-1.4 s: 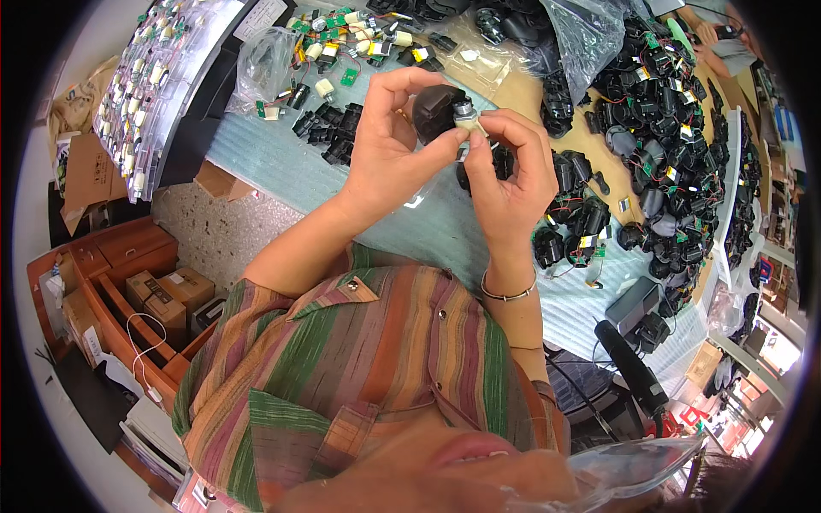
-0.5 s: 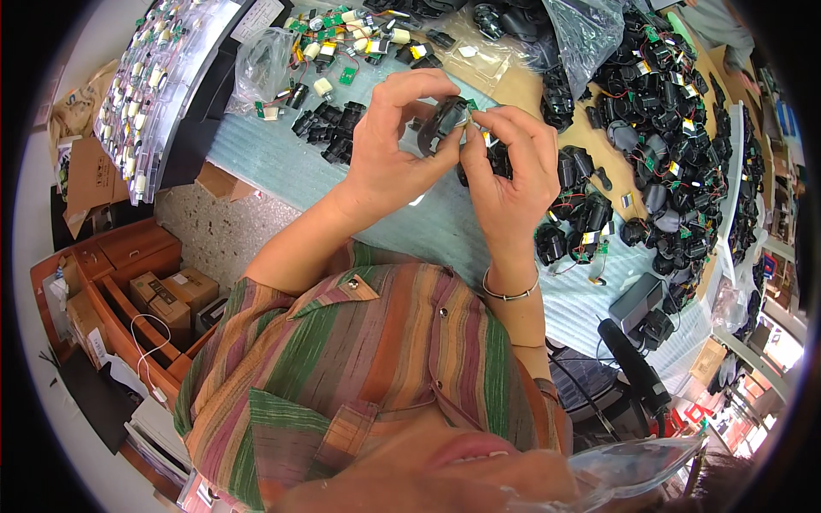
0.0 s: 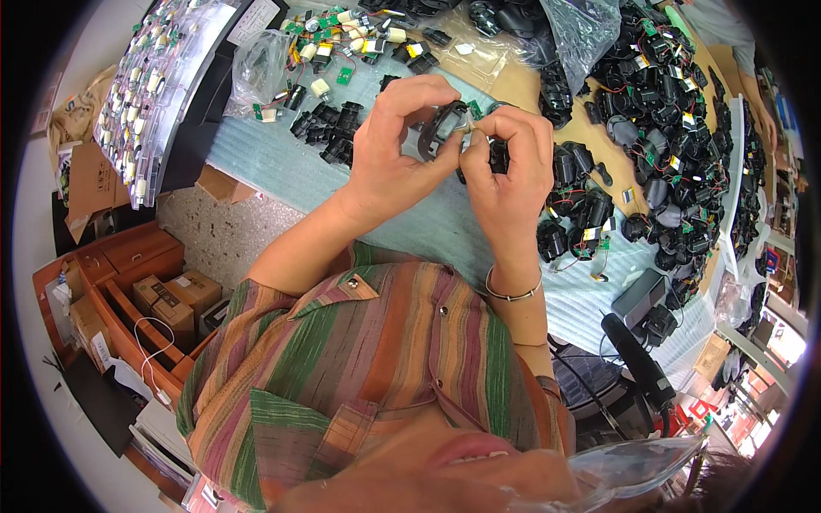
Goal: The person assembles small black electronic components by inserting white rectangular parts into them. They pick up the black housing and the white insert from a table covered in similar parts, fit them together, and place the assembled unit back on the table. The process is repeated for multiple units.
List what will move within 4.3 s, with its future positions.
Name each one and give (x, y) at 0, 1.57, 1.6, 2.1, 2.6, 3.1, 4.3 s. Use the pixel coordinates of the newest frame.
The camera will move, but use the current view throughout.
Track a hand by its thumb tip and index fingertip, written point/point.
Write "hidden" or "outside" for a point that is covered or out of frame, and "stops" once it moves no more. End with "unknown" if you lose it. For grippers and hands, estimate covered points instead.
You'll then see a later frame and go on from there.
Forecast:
black plastic housing: (441, 130) (433, 96) (437, 95) (430, 85) (427, 78) (450, 87) (463, 103)
white motor insert with wired board: (454, 128) (457, 97) (461, 99) (500, 107) (526, 93) (478, 107) (466, 109)
left hand: (457, 134)/(443, 91) (450, 111)/(426, 67) (453, 112)/(431, 68) (432, 93)/(423, 45) (412, 81)/(411, 40) (449, 107)/(444, 51) (439, 113)/(455, 66)
right hand: (473, 136)/(484, 125) (456, 127)/(474, 94) (462, 125)/(478, 95) (493, 127)/(514, 106) (539, 111)/(516, 83) (480, 122)/(483, 94) (459, 133)/(483, 109)

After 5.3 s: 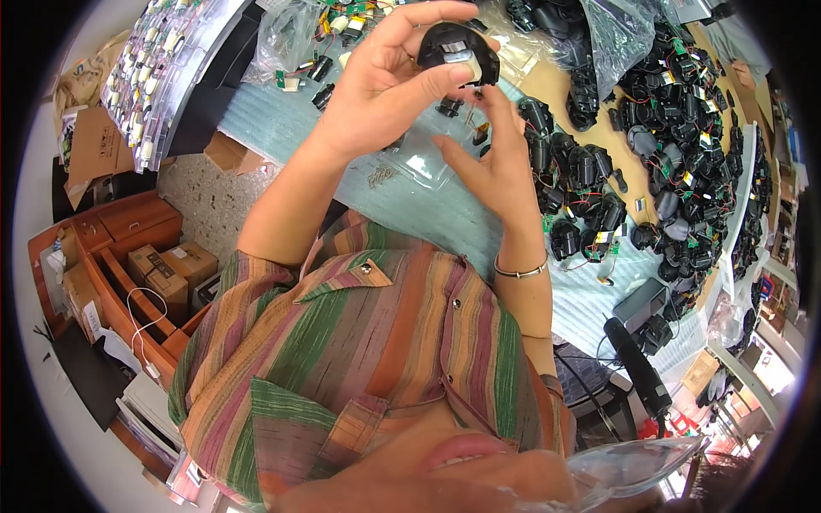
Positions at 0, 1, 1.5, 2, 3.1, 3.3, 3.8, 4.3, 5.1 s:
black plastic housing: (458, 54) (412, 68) (476, 72) (505, 83) (496, 91) (493, 96) (480, 99) (484, 96) (476, 99)
white motor insert with wired board: (463, 64) (414, 70) (483, 75) (510, 88) hidden hidden hidden hidden hidden
small black plastic cover: (449, 105) (491, 88) (508, 105) (538, 105) (500, 98) (493, 102) (490, 106) stops
left hand: (456, 67)/(466, 11) (411, 68)/(411, 37) (474, 81)/(476, 36) (498, 90)/(508, 50) (475, 91)/(498, 57) (468, 93)/(491, 63) (477, 115)/(484, 66) (454, 83)/(484, 60) (472, 115)/(477, 73)
right hand: (449, 137)/(487, 67) (481, 107)/(489, 90) (489, 127)/(516, 87) (518, 121)/(560, 88) (487, 120)/(517, 103) (487, 121)/(514, 103) (478, 122)/(513, 85) (483, 120)/(510, 100) (484, 120)/(520, 92)

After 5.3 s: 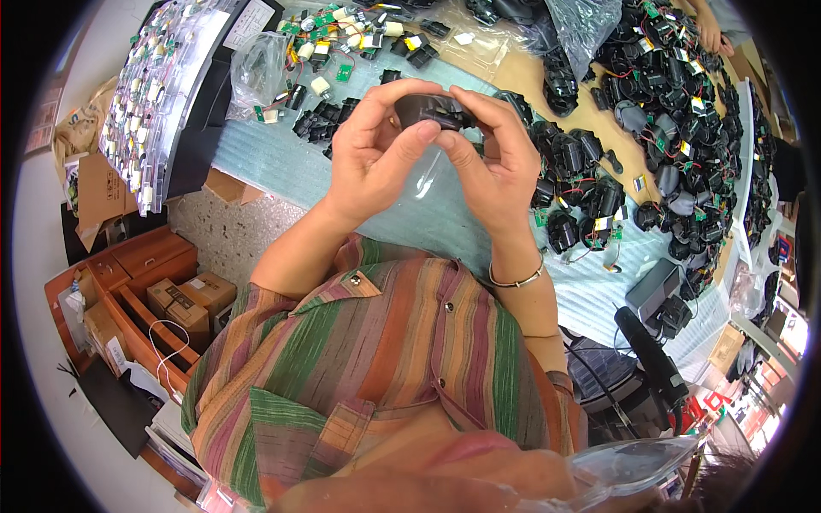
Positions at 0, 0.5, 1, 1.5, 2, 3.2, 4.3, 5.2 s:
black plastic housing: (434, 113) (445, 71) (527, 204) (521, 207) hidden hidden hidden hidden
small black plastic cover: (443, 118) (440, 70) hidden hidden hidden hidden hidden hidden
black plastic housing: hidden hidden hidden hidden hidden outside (306, 70) (422, 118)
white motor insert with wired board: hidden hidden hidden hidden hidden hidden (426, 5) (476, 79)
left hand: (430, 128)/(430, 86) (423, 78)/(423, 24) (512, 225)/(531, 200) (401, 90)/(387, 58) (407, 95)/(407, 63) (363, 28)/(360, 14) (303, 70)/(307, 40) (419, 117)/(433, 87)
right hand: (433, 137)/(457, 94) (529, 143)/(548, 97) (574, 205)/(575, 192) (571, 187)/(574, 176) (471, 160)/(471, 145) outside outside (494, 81)/(481, 59)

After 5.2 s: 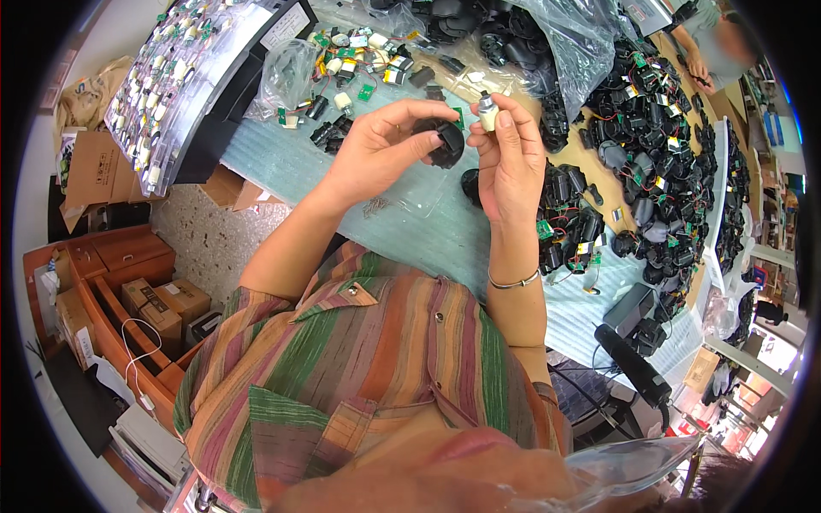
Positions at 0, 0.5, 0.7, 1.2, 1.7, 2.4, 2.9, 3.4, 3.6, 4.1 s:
black plastic housing: (440, 141) (445, 169) (439, 155) (440, 177) (442, 101) (459, 125) (448, 129) (369, 76) (387, 89) (365, 90)
white motor insert with wired board: (488, 113) (484, 127) (479, 130) (513, 117) (483, 133) (464, 134) (450, 132) (371, 78) (393, 92) (371, 89)
small black plastic cover: (411, 114) (411, 114) (411, 114) (411, 114) (411, 114) (411, 114) (411, 114) (411, 114) (411, 114) (428, 107)
left hand: (437, 141)/(453, 116) (443, 168)/(464, 143) (437, 150)/(459, 123) (439, 174)/(466, 150) (426, 102)/(432, 66) (445, 131)/(448, 96) (455, 149)/(450, 105) (374, 85)/(364, 48) (397, 104)/(391, 59) (377, 97)/(362, 60)
right hand: (503, 116)/(493, 96) (490, 128)/(496, 102) (483, 132)/(487, 108) (521, 125)/(525, 114) (477, 154)/(504, 131) (454, 146)/(479, 132) (439, 151)/(462, 136) (469, 136)/(493, 114) (448, 126)/(453, 97) (436, 100)/(441, 83)

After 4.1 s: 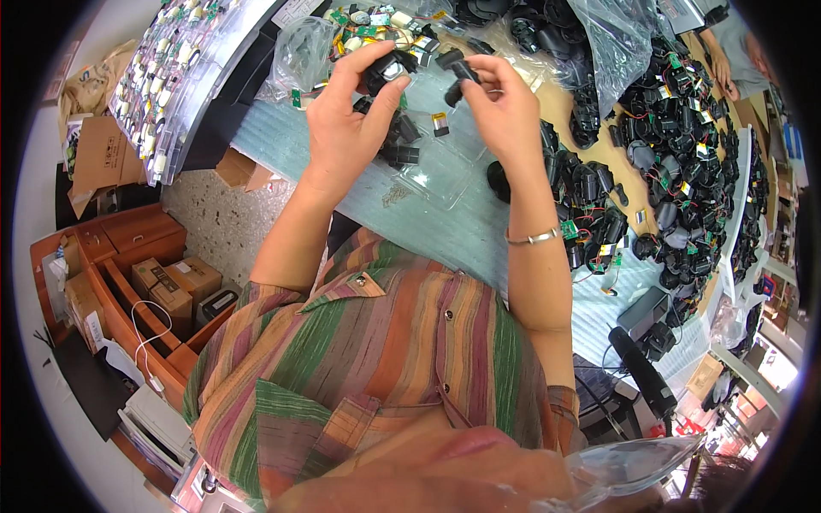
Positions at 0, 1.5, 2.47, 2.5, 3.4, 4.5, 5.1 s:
black plastic housing: (387, 73) (477, 112) (477, 115) (477, 115) (611, 173) (600, 183) hidden
small black plastic cover: (464, 73) (498, 119) (494, 124) (494, 124) hidden hidden hidden
small black plastic cover: (454, 92) (452, 159) stops
left hand: (400, 81)/(384, 41) (484, 125)/(478, 84) (459, 111)/(469, 84) (458, 111)/(470, 84) (550, 153)/(565, 85) (469, 36)/(476, 11) (565, 129)/(583, 132)
right hand: (463, 86)/(469, 67) (475, 135)/(499, 113) (473, 139)/(497, 104) (472, 139)/(492, 106) (616, 184)/(635, 148) (565, 209)/(587, 180) (572, 202)/(588, 180)

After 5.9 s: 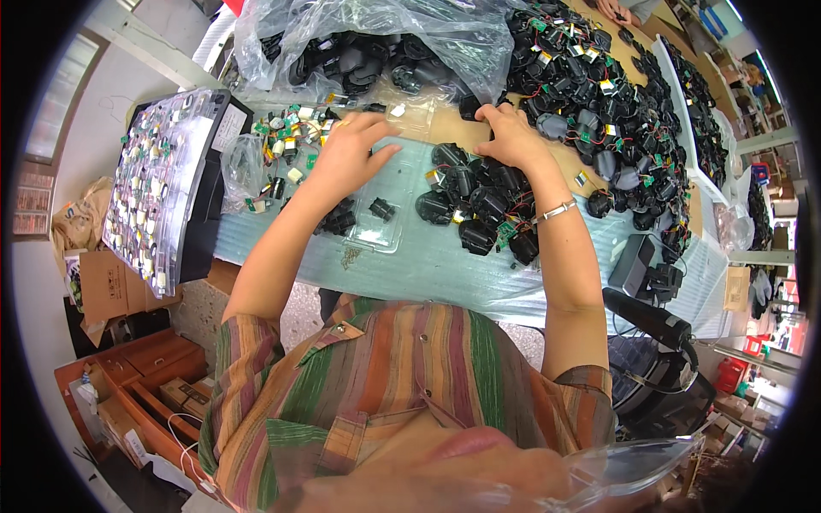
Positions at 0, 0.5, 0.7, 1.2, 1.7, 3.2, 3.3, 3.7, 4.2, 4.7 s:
black plastic housing: (495, 128) (506, 124) (460, 143) (381, 173) (276, 169) (289, 183) (293, 183) (342, 187) (345, 168) (347, 164)
black plastic housing: (363, 141) (339, 171) (339, 171) (339, 171) (339, 171) (339, 171) (339, 171) hidden hidden hidden
black plastic housing: (472, 106) (464, 105) (388, 130) (370, 137) stops
white motor insert with wired board: hidden hidden hidden hidden hidden (368, 138) (375, 137) (419, 143) (378, 168) (376, 169)
left hand: (394, 148)/(395, 133) (457, 114)/(457, 107) (382, 135)/(389, 128) (390, 202)/(373, 159) (258, 179)/(267, 154) (293, 179)/(286, 163) (296, 181)/(290, 164) (341, 193)/(342, 168) (348, 170)/(342, 136) (349, 177)/(338, 131)
right hand: (483, 148)/(482, 116) (494, 131)/(491, 100) (451, 151)/(446, 103) (369, 207)/(378, 131) (375, 216)/(361, 199) (370, 145)/(370, 127) (378, 144)/(379, 126) (426, 145)/(420, 121) (383, 180)/(379, 157) (383, 184)/(381, 156)

